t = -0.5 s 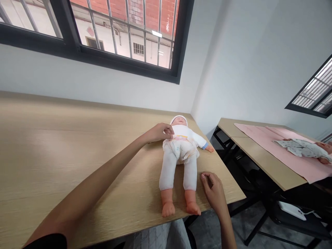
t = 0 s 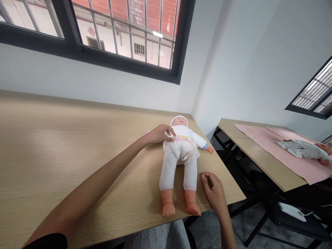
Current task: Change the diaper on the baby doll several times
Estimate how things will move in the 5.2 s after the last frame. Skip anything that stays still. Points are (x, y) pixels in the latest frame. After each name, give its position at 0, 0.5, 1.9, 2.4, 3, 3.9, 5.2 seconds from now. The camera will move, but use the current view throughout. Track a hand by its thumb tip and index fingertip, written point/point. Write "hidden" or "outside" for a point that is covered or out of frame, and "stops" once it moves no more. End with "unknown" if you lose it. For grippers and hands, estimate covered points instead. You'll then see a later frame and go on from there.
right hand: (204, 176)/(202, 177) (203, 176)/(202, 177) (188, 143)/(186, 143) (188, 144)/(187, 143) (189, 144)/(188, 145) (189, 143)/(188, 141) (191, 141)/(189, 139)

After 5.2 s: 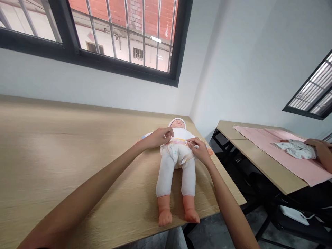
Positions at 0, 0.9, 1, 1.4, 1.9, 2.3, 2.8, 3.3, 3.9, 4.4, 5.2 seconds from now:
left hand: (171, 139)/(172, 139) (170, 143)/(174, 139) (170, 143)/(174, 139) (174, 140)/(173, 141) (170, 138)/(170, 139) (168, 139)/(169, 139) (168, 139)/(168, 138) (167, 137)/(167, 137) (160, 135)/(161, 135) (172, 142)/(171, 142) (178, 143)/(175, 143)

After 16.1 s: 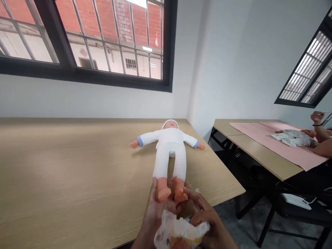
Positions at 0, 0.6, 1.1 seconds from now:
baby doll in white outfit: (171, 149) (168, 146) (170, 134)
white diaper with colored waistband: (179, 232) (232, 185) (260, 160)
left hand: (164, 179)/(177, 185) (159, 170)/(176, 166) (161, 134)/(182, 134)

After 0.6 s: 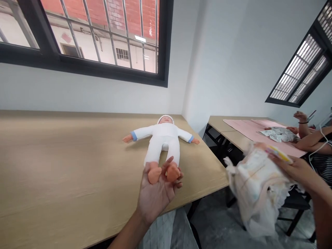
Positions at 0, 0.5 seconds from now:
baby doll in white outfit: (164, 140) (166, 129)
white diaper with colored waistband: (224, 176) (249, 154)
left hand: (155, 164)/(172, 160) (158, 128)/(178, 128)

